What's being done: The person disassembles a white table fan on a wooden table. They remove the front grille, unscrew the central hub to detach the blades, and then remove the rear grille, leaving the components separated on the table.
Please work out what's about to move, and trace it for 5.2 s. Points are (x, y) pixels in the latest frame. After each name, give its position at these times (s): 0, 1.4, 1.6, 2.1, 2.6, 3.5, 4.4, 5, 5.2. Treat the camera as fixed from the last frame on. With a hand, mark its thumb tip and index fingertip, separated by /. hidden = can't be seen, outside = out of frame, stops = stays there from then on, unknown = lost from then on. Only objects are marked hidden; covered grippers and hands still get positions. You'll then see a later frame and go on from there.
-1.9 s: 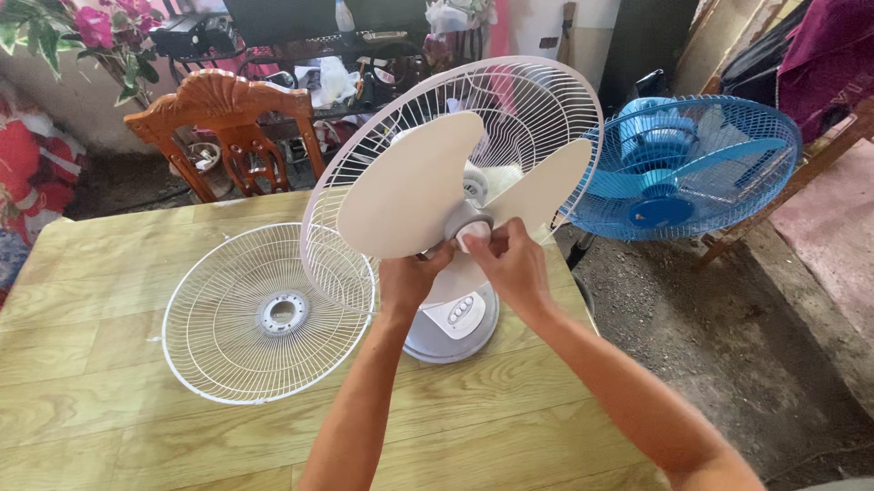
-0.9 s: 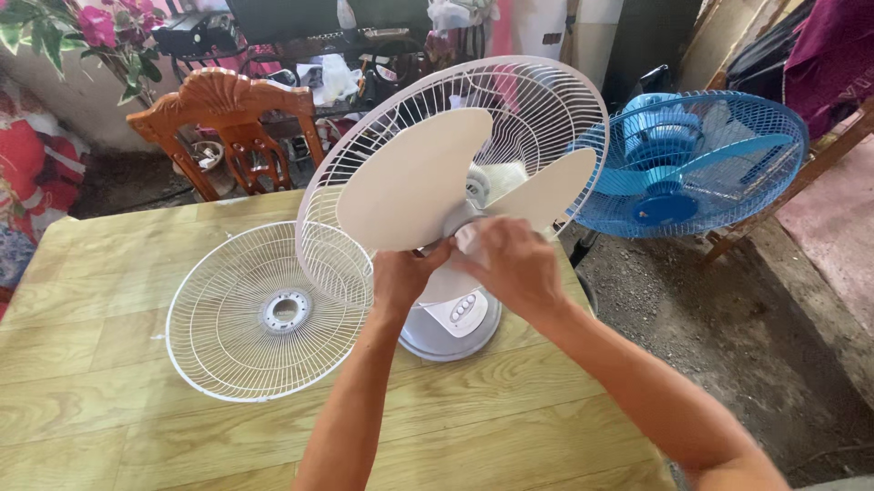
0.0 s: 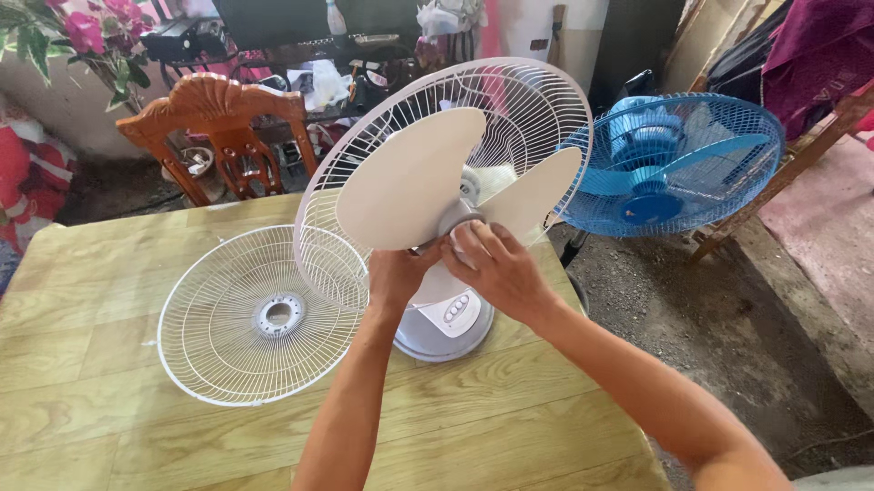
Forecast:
right hand: (464, 260)/(449, 244) (477, 261)/(457, 244) (467, 256)/(461, 236) (467, 270)/(467, 233) (464, 244)/(484, 239) (461, 255)/(489, 246) (463, 249)/(492, 240) (465, 255)/(480, 238) (467, 236)/(470, 256)

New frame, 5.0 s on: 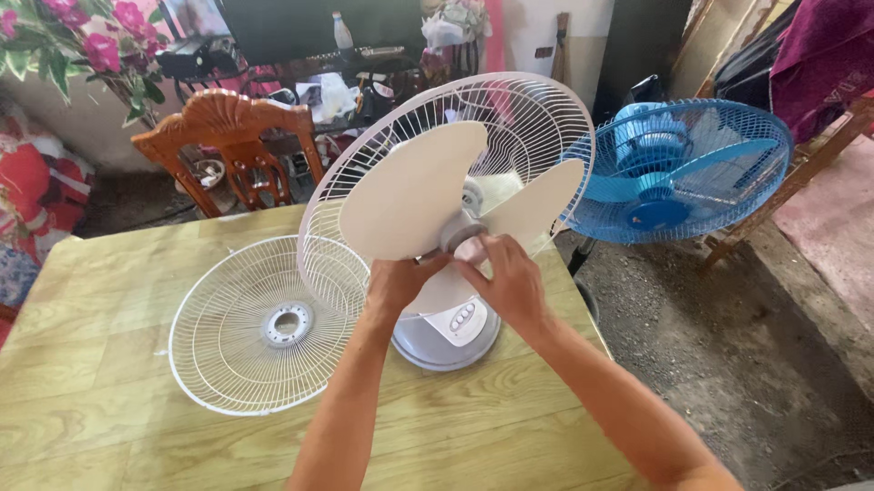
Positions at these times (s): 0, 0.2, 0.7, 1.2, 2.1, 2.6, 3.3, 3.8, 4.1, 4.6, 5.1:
small white blade cap: (470, 250) (460, 255) (462, 268) (383, 351) (417, 371) (411, 391) (402, 421) stops
white three-blade fan propeller: (464, 235) (463, 235) (461, 229) (461, 229) (461, 229) (461, 229) (460, 233) (464, 233) (472, 237) (465, 237) (467, 252)
left hand: (448, 258)/(434, 238) (446, 258)/(434, 242) (428, 269)/(415, 251) (366, 348)/(360, 342) (404, 369)/(407, 358) (461, 262)/(427, 245) (458, 252)/(437, 238) (471, 249)/(451, 235) (475, 246)/(452, 228) (453, 298)/(420, 270) (360, 241)/(324, 216)
right hand: (465, 262)/(479, 244) (466, 243)/(470, 262) (476, 263)/(468, 256) (386, 372)/(383, 340) (419, 360)/(418, 352) (486, 246)/(497, 233) (467, 250)/(472, 239) (468, 249)/(472, 237) (474, 249)/(479, 241) (489, 267)/(516, 248) (552, 204)/(579, 157)

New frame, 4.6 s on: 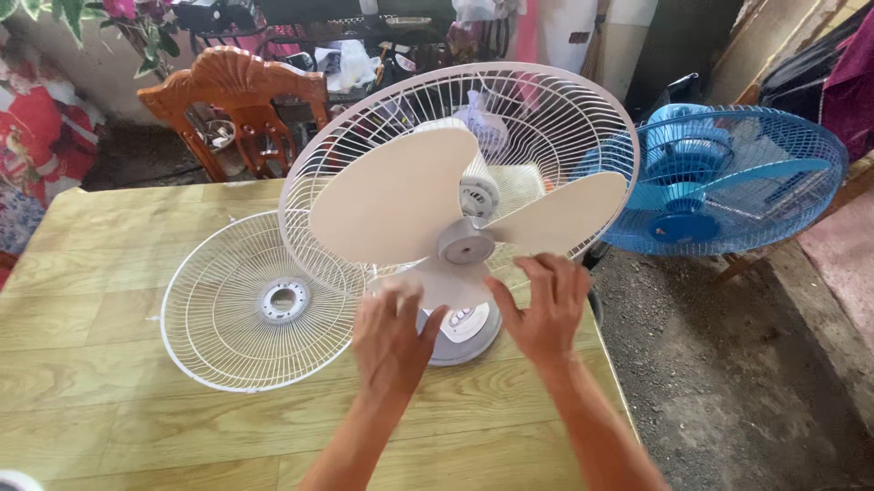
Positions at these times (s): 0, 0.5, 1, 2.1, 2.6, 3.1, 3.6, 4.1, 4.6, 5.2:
white three-blade fan propeller: (466, 244) (466, 263) (468, 260) (463, 252) (458, 259) (463, 259) (461, 265) (463, 267) (470, 268) (478, 262)
left hand: (447, 308)/(414, 275) (349, 243)/(313, 210) (329, 237)/(330, 237) (343, 261)/(344, 253) (420, 285)/(412, 277) (342, 283)/(302, 283) (290, 210)/(282, 172) (294, 211)/(290, 171) (295, 213)/(290, 172) (306, 211)/(299, 168)
right hand: (489, 280)/(520, 263) (564, 221)/(601, 170) (583, 185)/(605, 188) (343, 255)/(290, 225) (432, 283)/(452, 208) (447, 272)/(434, 247) (436, 278)/(420, 233) (440, 280)/(417, 242) (451, 287)/(416, 256) (445, 266)/(535, 224)

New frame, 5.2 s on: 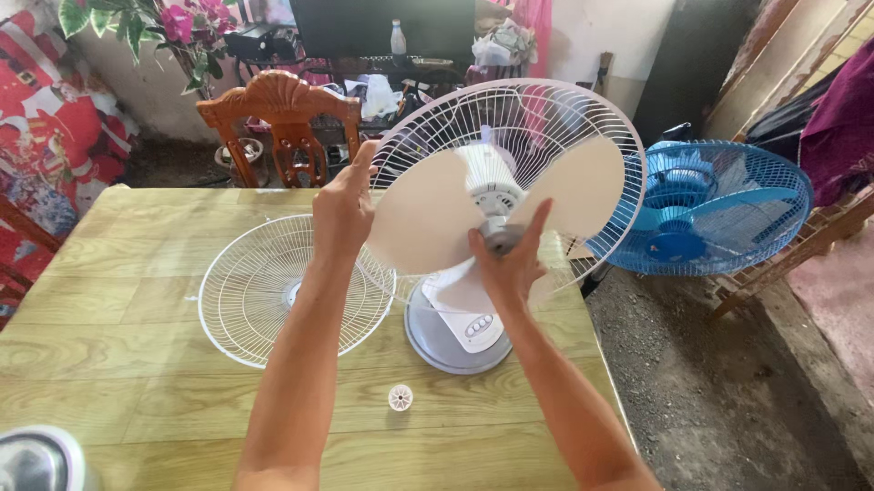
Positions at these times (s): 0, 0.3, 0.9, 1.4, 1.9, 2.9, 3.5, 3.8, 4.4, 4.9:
white three-blade fan propeller: (500, 237) (494, 250) (497, 239) (493, 243) (509, 243) (516, 255) (546, 271) (544, 283) (329, 370) (254, 428)
left hand: (367, 178)/(371, 138) (365, 179)/(370, 138) (477, 261)/(451, 242) (480, 263)/(458, 241) (547, 132)/(521, 42) (528, 97)/(525, 99) (526, 97)/(521, 99) (528, 115)/(528, 80) (246, 352)/(239, 349) (194, 423)/(172, 424)
right hand: (472, 238)/(550, 205) (477, 263)/(459, 226) (498, 252)/(511, 212) (487, 264)/(510, 242) (456, 258)/(519, 211) (484, 246)/(518, 242) (512, 260)/(555, 244) (517, 265)/(551, 254) (386, 373)/(386, 366) (327, 449)/(319, 435)

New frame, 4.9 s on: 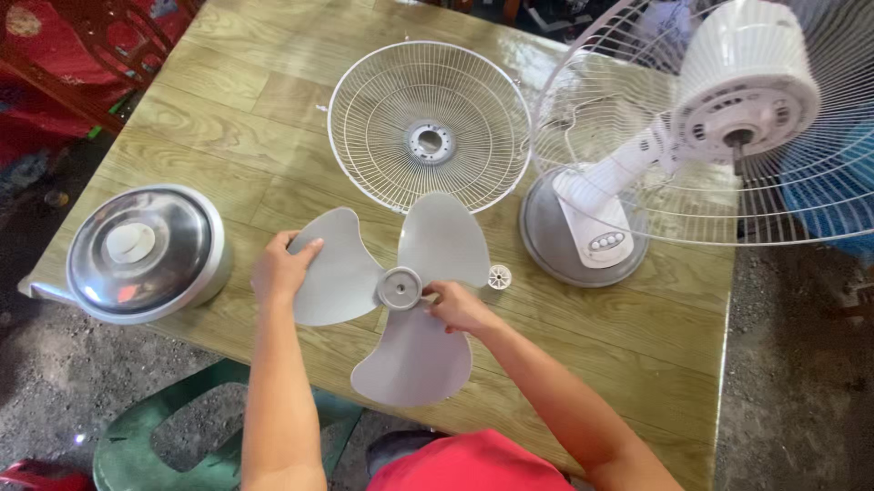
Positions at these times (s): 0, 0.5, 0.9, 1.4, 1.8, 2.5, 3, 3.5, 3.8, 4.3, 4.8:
white three-blade fan propeller: (399, 288) (366, 256) (719, 392) stops
white grille lock nut: (739, 136) (739, 136) (739, 136) (739, 136) (743, 156) (740, 160) (741, 155) (752, 156) (722, 153) (735, 159) (730, 158)
left hand: (320, 243)/(300, 235) (348, 251)/(334, 234) (402, 228)/(395, 209) (632, 189)/(627, 179) (762, 41)/outside (756, 23)/outside (737, 39)/outside (719, 44)/outside (723, 47)/outside (714, 49)/outside (713, 53)/outside
right hand: (428, 311)/(422, 294) (395, 322)/(387, 306) (429, 271)/(422, 263) (701, 215)/(698, 202) (718, 138)/(773, 152) (706, 142)/(770, 147) (704, 159)/(735, 147) (779, 140)/(814, 141) (754, 143)/(702, 150) (712, 145)/(741, 163) (791, 161)/(781, 178)

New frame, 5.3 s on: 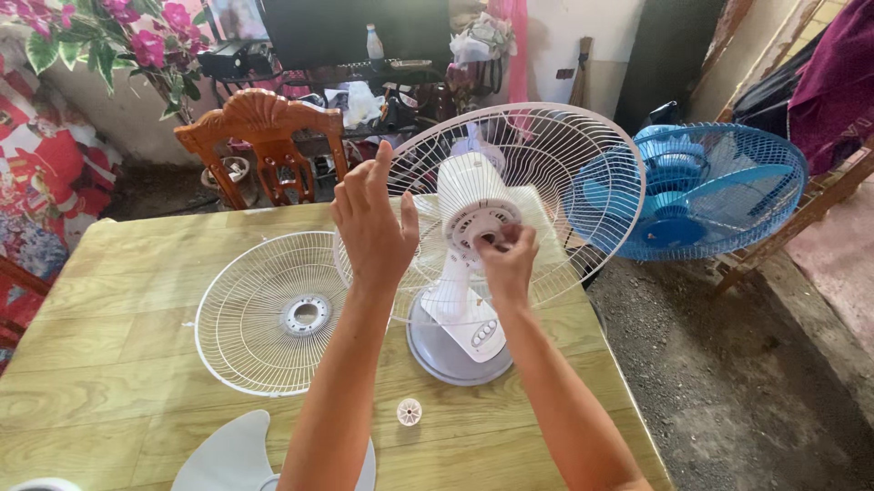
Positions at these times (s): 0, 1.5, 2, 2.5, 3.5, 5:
left hand: (407, 197)/(382, 146) (403, 194)/(378, 143) (402, 195)/(379, 144) (403, 199)/(379, 147) (404, 198)/(382, 147) (387, 186)/(391, 150)
right hand: (475, 238)/(503, 229) (493, 220)/(481, 230) (463, 238)/(489, 215) (483, 227)/(494, 238) (462, 244)/(495, 224) (467, 236)/(503, 216)

